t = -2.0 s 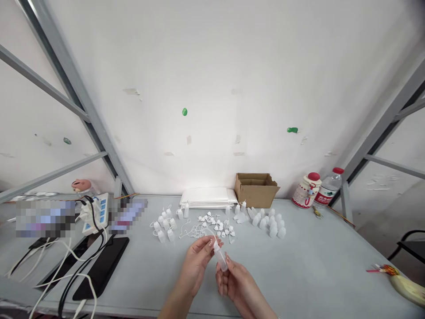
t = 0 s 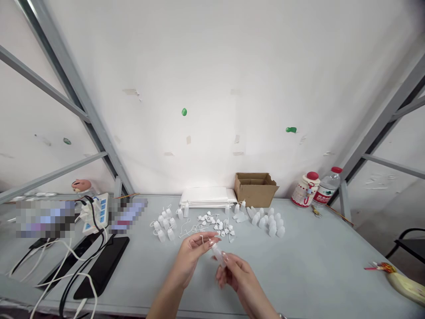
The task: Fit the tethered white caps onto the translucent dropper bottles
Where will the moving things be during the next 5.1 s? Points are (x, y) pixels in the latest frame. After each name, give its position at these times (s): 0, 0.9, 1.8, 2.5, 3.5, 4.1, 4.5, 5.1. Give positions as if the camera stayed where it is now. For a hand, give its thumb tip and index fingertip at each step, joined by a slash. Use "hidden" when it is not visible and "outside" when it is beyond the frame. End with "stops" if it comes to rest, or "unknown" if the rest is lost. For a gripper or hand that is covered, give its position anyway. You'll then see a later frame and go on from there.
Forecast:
left hand: (214, 240)/(216, 234) (215, 239)/(216, 233) (216, 238)/(216, 234) (204, 228)/(207, 223) (209, 234)/(212, 233) (214, 236)/(212, 222) (206, 232)/(213, 233) (207, 246)/(206, 239)
right hand: (224, 254)/(216, 261) (221, 257)/(218, 255) (225, 254)/(219, 264) (224, 261)/(225, 257) (227, 260)/(227, 258) (226, 261)/(225, 260) (225, 258)/(224, 261) (216, 262)/(214, 256)

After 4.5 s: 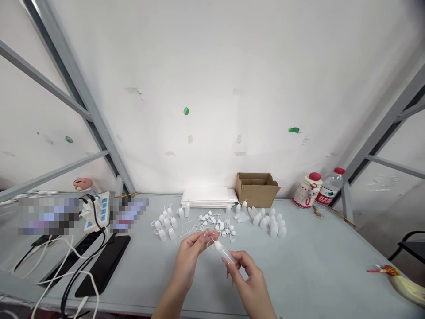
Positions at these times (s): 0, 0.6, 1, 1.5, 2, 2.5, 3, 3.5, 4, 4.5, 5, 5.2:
translucent dropper bottle: (224, 253) (216, 256) (161, 244) stops
white dropper cap: (216, 244) (209, 250) (160, 238) stops
translucent dropper bottle: (282, 232) (282, 232) (282, 232) (282, 232) (282, 232) (281, 233) (268, 240) (254, 242) (225, 251) stops
thin white cap tether: hidden hidden hidden hidden hidden hidden (205, 240) (210, 239) (210, 243) (217, 235) (220, 249) (218, 252)
left hand: (207, 232)/(214, 233) (208, 246)/(207, 239) (162, 243)/(162, 239) (163, 238)/(161, 235) unknown
right hand: (227, 259)/(225, 262) (217, 262)/(215, 256) (215, 263)/(213, 253) (218, 264)/(215, 254) (243, 245)/(241, 240) (274, 228)/(279, 228) (265, 236)/(267, 238) (249, 242)/(249, 238) (224, 254)/(220, 250) (224, 251)/(223, 251) (223, 253)/(221, 250) (222, 254)/(220, 250)

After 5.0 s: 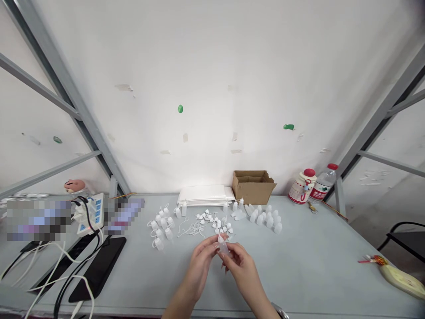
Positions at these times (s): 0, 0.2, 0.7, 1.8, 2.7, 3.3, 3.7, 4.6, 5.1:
translucent dropper bottle: (223, 247) (222, 247) (221, 251) (221, 255) (221, 255) (221, 258) (220, 260) (223, 251) (229, 243)
thin white cap tether: (217, 247) (215, 251) (211, 233) (221, 237) (223, 237) (220, 238) (217, 238) (207, 234) (222, 226)
left hand: (217, 243)/(224, 236) (215, 241)/(223, 237) (214, 242)/(224, 241) (215, 242)/(224, 235) (216, 244)/(221, 237) (218, 245)/(220, 245) (217, 245)/(221, 247) (217, 247)/(226, 241) (206, 234)/(211, 229)
right hand: (220, 251)/(218, 248) (219, 252)/(218, 248) (218, 254)/(216, 250) (227, 250)/(221, 265) (226, 254)/(221, 264) (225, 261)/(215, 264) (225, 263)/(216, 265) (221, 255)/(218, 246) (230, 247)/(225, 248)

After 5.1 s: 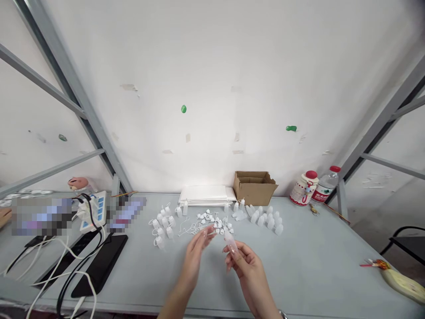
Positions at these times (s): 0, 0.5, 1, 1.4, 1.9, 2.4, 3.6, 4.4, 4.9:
translucent dropper bottle: (230, 243) (238, 241) (238, 241) (228, 243) (226, 252) (223, 252) stops
white dropper cap: hidden hidden (203, 216) (220, 236) (218, 240) (217, 240) stops
left hand: (207, 234)/(212, 229) (203, 221)/(205, 219) (207, 218)/(207, 217) (223, 238)/(221, 236) (217, 235)/(220, 240) (215, 237)/(222, 240) (214, 239)/(219, 239) (215, 237)/(219, 236) (214, 238)/(218, 235)
right hand: (231, 247)/(226, 248) (239, 247)/(233, 247) (239, 245)/(233, 246) (233, 247)/(227, 253) (225, 252)/(222, 255) (227, 254)/(221, 262) stops

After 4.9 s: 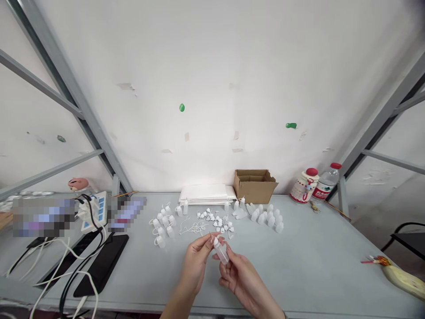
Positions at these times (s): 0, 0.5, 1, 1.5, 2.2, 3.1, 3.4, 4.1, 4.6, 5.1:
translucent dropper bottle: (222, 253) (222, 249) (222, 248) (226, 242) (226, 247) (224, 252) (225, 250) (223, 253) (221, 260) (219, 256)
thin white cap tether: hidden hidden hidden (220, 247) (213, 251) (213, 241) (211, 234) (210, 236) (214, 239) (204, 240)
left hand: (214, 237)/(218, 234) (213, 235)/(218, 234) (214, 237)/(219, 237) (220, 248)/(222, 248) (211, 256)/(214, 264) (215, 241)/(216, 242) (215, 238)/(218, 239) (210, 236)/(213, 240) (216, 239)/(220, 245) (216, 240)/(216, 248)
right hand: (229, 244)/(219, 258) (228, 244)/(219, 261) (227, 245)/(222, 260) (233, 244)/(228, 255) (228, 255)/(226, 248) (230, 246)/(220, 267) (222, 254)/(220, 249) (229, 248)/(217, 262) (226, 251)/(215, 268) (220, 259)/(216, 269)

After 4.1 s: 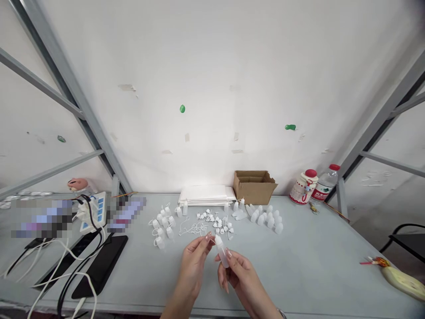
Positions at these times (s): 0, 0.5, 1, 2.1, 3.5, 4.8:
translucent dropper bottle: (222, 253) (220, 261) (218, 257) (221, 256) (223, 253) (173, 242)
thin white cap tether: (210, 237) (214, 240) (204, 241) (205, 244) (213, 242) hidden
white dropper cap: (218, 240) (217, 249) (215, 249) (215, 247) (217, 243) hidden
left hand: (210, 237)/(213, 241) (216, 239)/(219, 246) (215, 241)/(216, 249) (205, 233)/(208, 226) (218, 242)/(214, 231) (182, 238)/(175, 228)
right hand: (228, 249)/(216, 262) (226, 252)/(215, 269) (220, 260)/(215, 270) (219, 260)/(223, 269) (221, 258)/(222, 268) (216, 261)/(212, 261)

